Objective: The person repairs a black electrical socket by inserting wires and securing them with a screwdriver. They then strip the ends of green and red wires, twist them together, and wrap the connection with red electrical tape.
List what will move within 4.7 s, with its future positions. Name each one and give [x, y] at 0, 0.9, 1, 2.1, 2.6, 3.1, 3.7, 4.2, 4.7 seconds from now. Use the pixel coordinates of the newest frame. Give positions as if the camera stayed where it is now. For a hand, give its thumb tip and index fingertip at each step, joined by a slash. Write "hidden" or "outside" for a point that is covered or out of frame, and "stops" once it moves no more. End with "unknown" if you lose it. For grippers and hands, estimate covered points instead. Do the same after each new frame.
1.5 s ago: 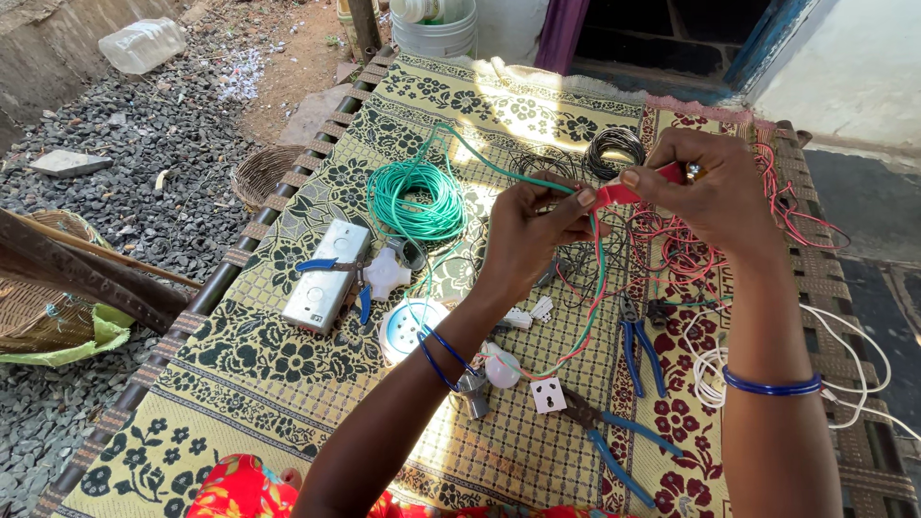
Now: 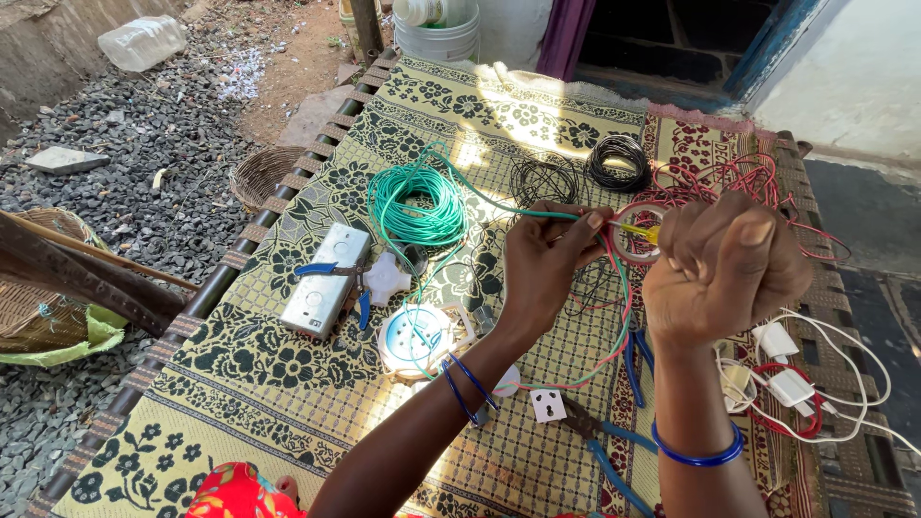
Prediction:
red electrical tape roll: [638, 233] [672, 272] [641, 239] [663, 224] [640, 263] [634, 241] [589, 316] [572, 344] [577, 351]
yellow screwdriver: [643, 233] [747, 206] [821, 203] [692, 283] hidden hidden hidden hidden hidden
joined green and red wires: [599, 224] [645, 302] [627, 277] [607, 240] [604, 242] [597, 213] [527, 196] [568, 208] [558, 205]
left hand: [592, 218]/[592, 213] [640, 293]/[635, 296] [627, 281]/[624, 282] [602, 245]/[600, 235] [599, 245]/[607, 233] [590, 204]/[576, 194] [509, 192]/[504, 177] [548, 199]/[542, 188] [550, 205]/[550, 197]
right hand: [762, 227]/[713, 273] [715, 259]/[716, 250] [823, 236]/[822, 221] [635, 243]/[646, 217] [611, 253]/[614, 236] [609, 213]/[616, 219] [628, 231]/[627, 248] [566, 303]/[567, 310] [564, 212]/[565, 192]

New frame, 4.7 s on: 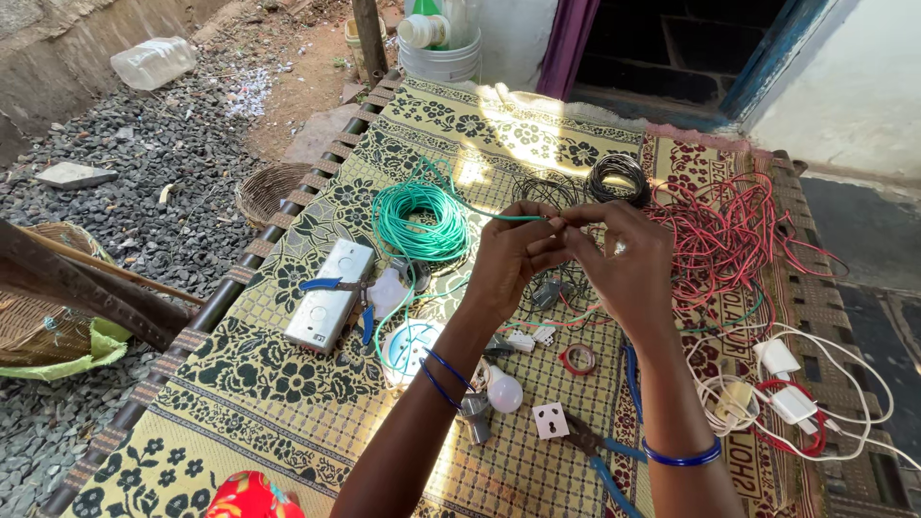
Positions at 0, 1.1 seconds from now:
right hand: [564, 229]/[565, 210] [579, 231]/[585, 220]

